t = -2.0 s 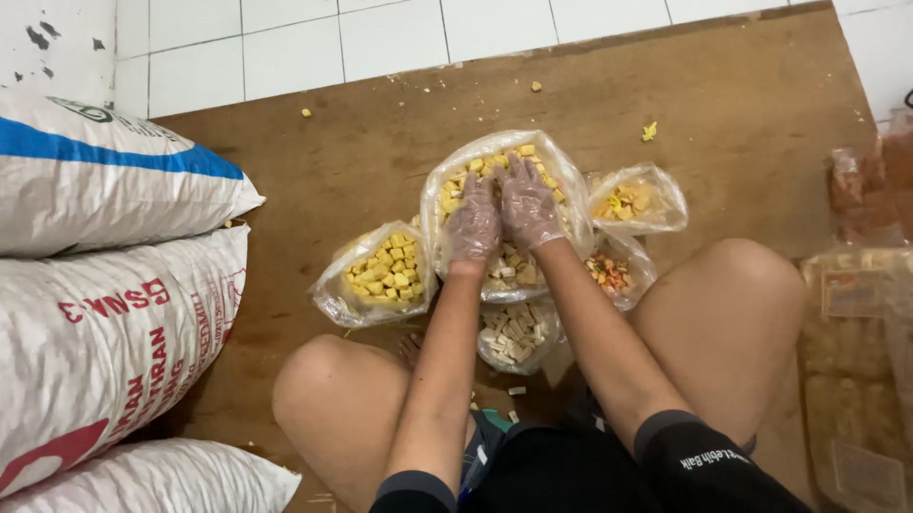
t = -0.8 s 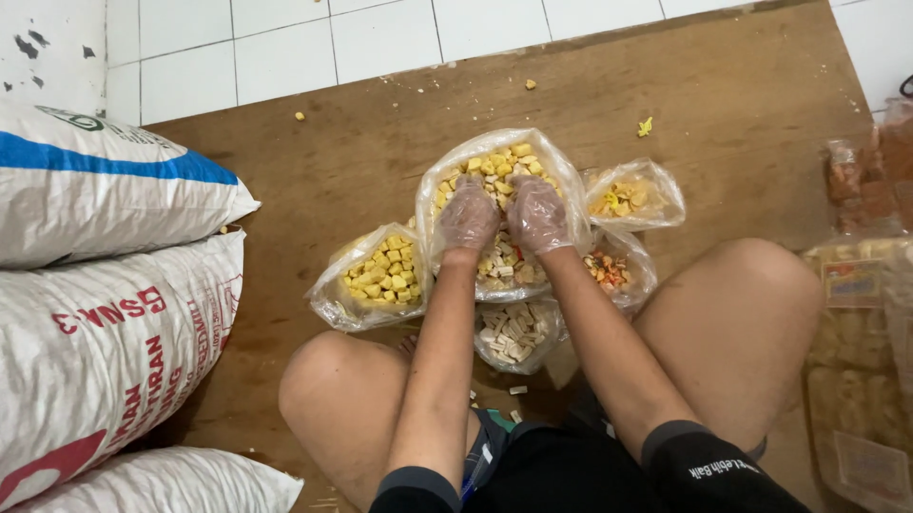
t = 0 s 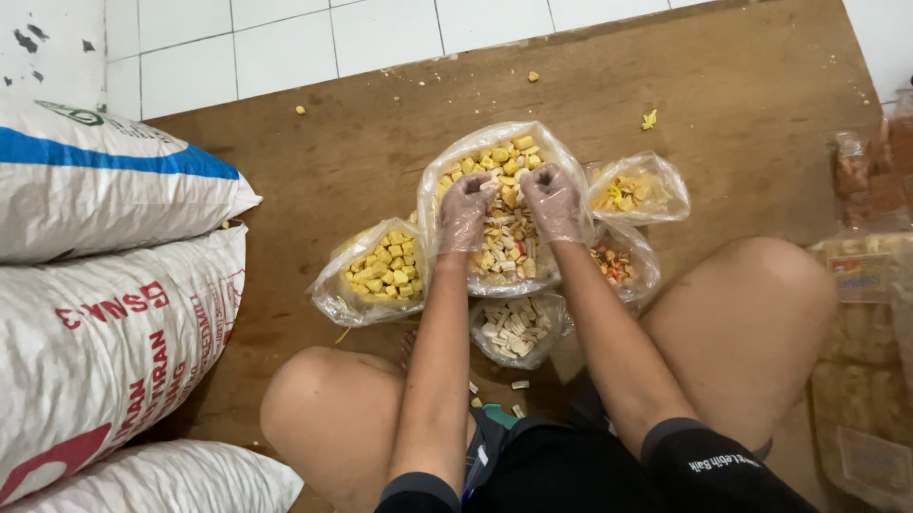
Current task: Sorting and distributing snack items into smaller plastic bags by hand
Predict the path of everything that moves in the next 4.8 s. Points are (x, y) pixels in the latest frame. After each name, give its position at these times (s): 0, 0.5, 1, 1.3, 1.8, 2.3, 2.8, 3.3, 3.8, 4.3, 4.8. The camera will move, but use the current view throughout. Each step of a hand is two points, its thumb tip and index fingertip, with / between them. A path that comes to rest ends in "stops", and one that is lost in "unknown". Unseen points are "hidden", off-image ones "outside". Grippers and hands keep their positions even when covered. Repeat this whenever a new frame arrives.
white snack piece: hidden (515, 187) (516, 301) hidden hidden hidden hidden hidden hidden hidden hidden
left hand: (499, 193)/(492, 177) (495, 208)/(484, 199) (483, 214)/(475, 205) (500, 222)/(492, 209) (512, 243)/(506, 220) (490, 210)/(472, 200) (521, 214)/(507, 204) (490, 227)/(487, 230) (494, 225)/(488, 229) (494, 220)/(480, 199) (481, 208)/(470, 205)
right hand: (519, 181)/(528, 182) (515, 189)/(525, 174) (527, 302)/(516, 295) (524, 258)/(518, 256) (513, 239)/(517, 225) (504, 231)/(510, 215) (512, 223)/(528, 202) (617, 189)/(641, 165) (526, 219)/(525, 205) (518, 208)/(515, 200) (530, 201)/(532, 209)

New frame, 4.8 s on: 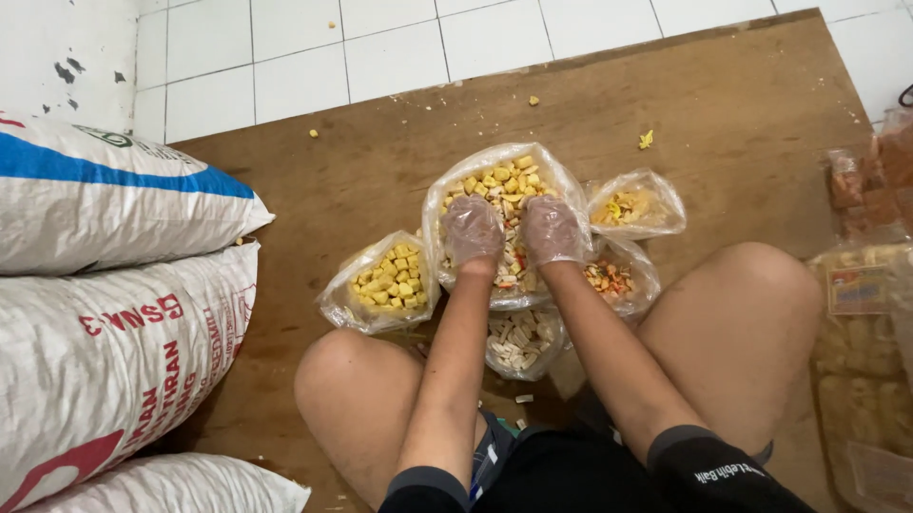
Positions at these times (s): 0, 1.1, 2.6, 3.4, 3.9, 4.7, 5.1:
left hand: (485, 219)/(474, 217) (503, 257)/(512, 250) (509, 237)/(523, 235) (489, 297)/(485, 301) (502, 251)/(504, 256) (510, 232)/(504, 221) (478, 226)/(478, 213)
right hand: (533, 213)/(535, 220) (530, 192)/(537, 190) (516, 264)/(527, 262) (517, 269)/(515, 255) (530, 313)/(520, 306) (526, 248)/(523, 238) (521, 239)/(533, 233)

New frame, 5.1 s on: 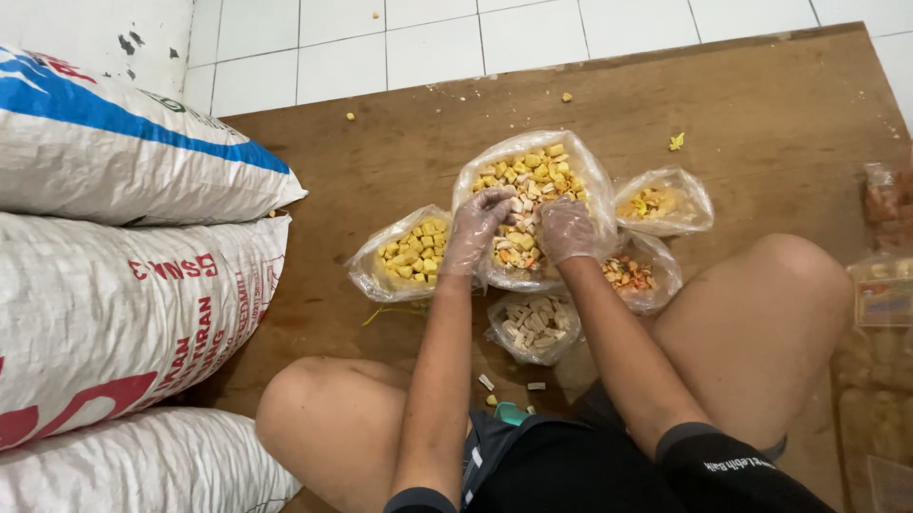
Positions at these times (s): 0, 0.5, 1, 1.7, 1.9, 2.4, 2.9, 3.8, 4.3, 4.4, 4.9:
white snack piece: (515, 204) (541, 262) hidden hidden hidden hidden hidden hidden hidden hidden hidden
left hand: (509, 204)/(509, 192) (544, 262)/(545, 259) (542, 247)/(532, 253) (525, 203)/(525, 210) (518, 203)/(526, 215) (554, 220)/(552, 229) (537, 240)/(528, 228) (521, 243)/(519, 249) (516, 206)/(512, 198) (518, 204)/(512, 196) (520, 209)/(521, 201)
right hand: (547, 228)/(558, 223) (541, 229)/(544, 226) (545, 207)/(548, 205) (548, 228)/(546, 235) (549, 267)/(558, 286) (558, 225)/(563, 214) (622, 178)/(635, 165) (559, 215)/(560, 214) (540, 219)/(539, 216) (542, 207)/(546, 202) (566, 192)/(576, 179)

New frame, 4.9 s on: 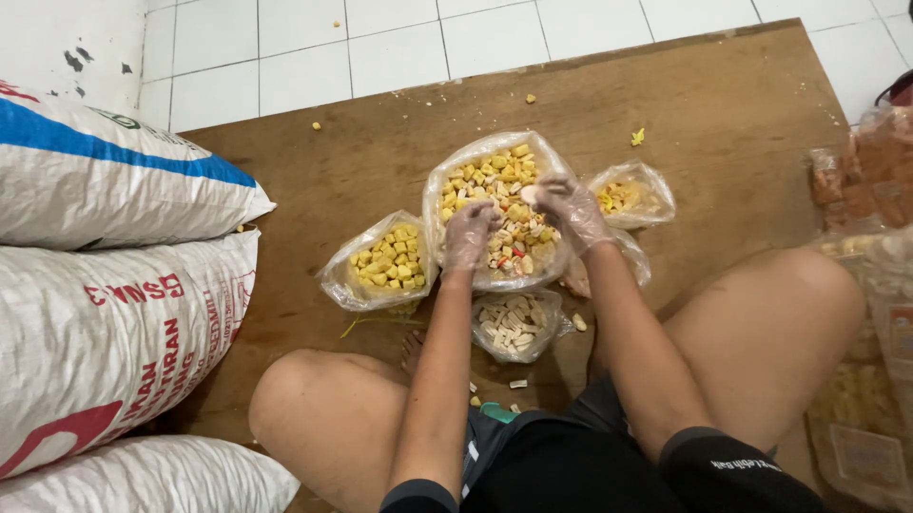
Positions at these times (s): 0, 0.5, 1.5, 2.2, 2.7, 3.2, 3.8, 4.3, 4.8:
left hand: (492, 212)/(493, 204) (486, 205)/(485, 207) (479, 232)/(479, 225) (484, 239)/(490, 214) (459, 237)/(460, 226) (485, 235)/(481, 229) (490, 214)/(489, 204) (383, 227)/(380, 237) (433, 211)/(447, 208)
right hand: (535, 193)/(544, 179) (520, 250)/(525, 248) (510, 238)/(510, 220) (523, 204)/(538, 203) (523, 201)/(535, 201) (522, 205)/(534, 202) (516, 206)/(523, 201) (469, 260)/(471, 266) (440, 261)/(438, 243)

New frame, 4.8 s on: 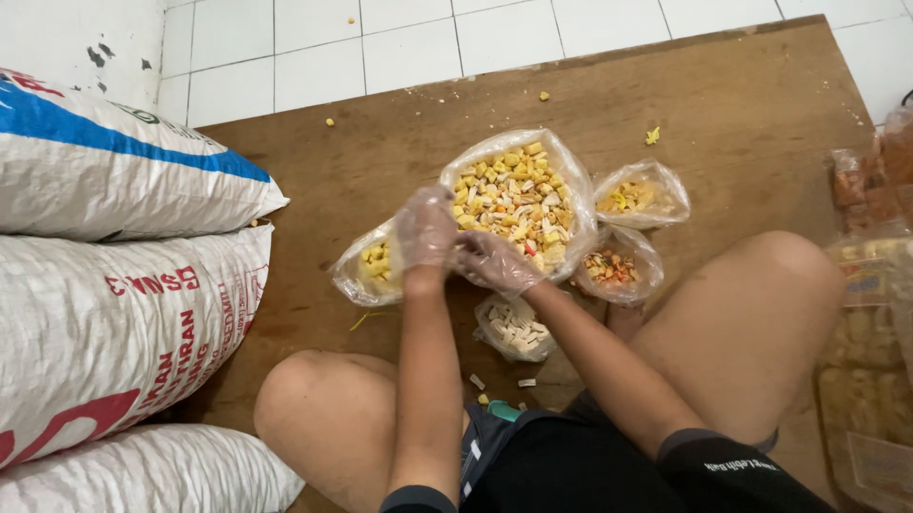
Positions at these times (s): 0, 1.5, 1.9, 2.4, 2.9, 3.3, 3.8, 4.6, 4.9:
left hand: (442, 208)/(456, 205) (405, 217)/(387, 222) (405, 198)/(392, 222) (494, 226)/(485, 232) (500, 240)/(502, 241) (501, 239)/(502, 244) (499, 221)/(495, 225) (530, 179)/(526, 166) (521, 178)/(524, 166)
right hand: (449, 258)/(447, 240) (495, 227)/(499, 209) (439, 256)/(432, 235) (493, 270)/(501, 246) (521, 247)/(522, 244) (516, 240)/(521, 232) (535, 218)/(543, 209) (541, 209)/(548, 205) (539, 209)/(547, 204)

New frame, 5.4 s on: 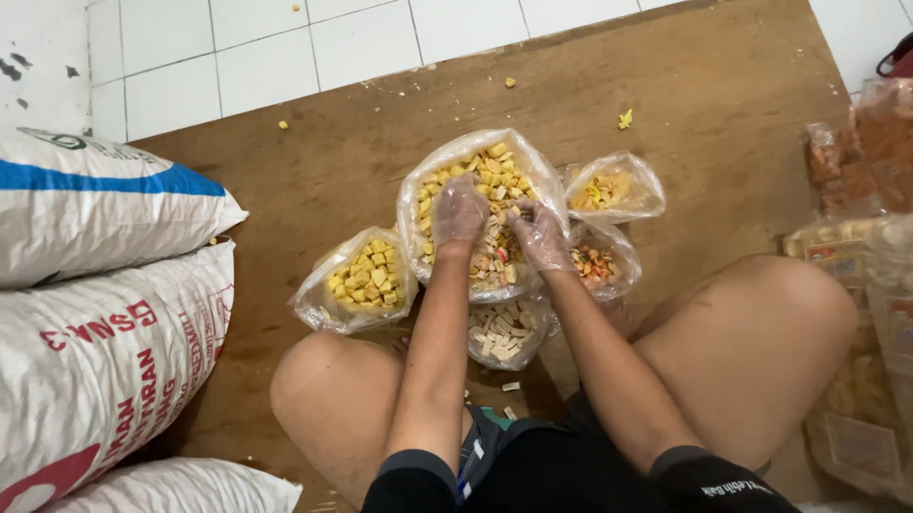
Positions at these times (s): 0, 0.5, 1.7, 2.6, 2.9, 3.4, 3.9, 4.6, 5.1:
white snack piece: hidden hidden hidden hidden hidden hidden (493, 195) (497, 311) hidden
left hand: (476, 195)/(478, 191) (474, 214)/(476, 198) (459, 229)/(455, 219) (469, 216)/(467, 192) (460, 211)/(463, 196) (472, 221)/(472, 207) (446, 207)/(458, 213) (376, 249)/(366, 263) (459, 235)/(455, 242)
right hand: (506, 214)/(514, 206) (493, 206)/(502, 195) (491, 237)/(503, 210) (515, 213)/(518, 190) (510, 204)/(518, 190) (518, 207)/(518, 196) (500, 200)/(502, 200) (500, 324)/(509, 307) (487, 311)/(508, 298)

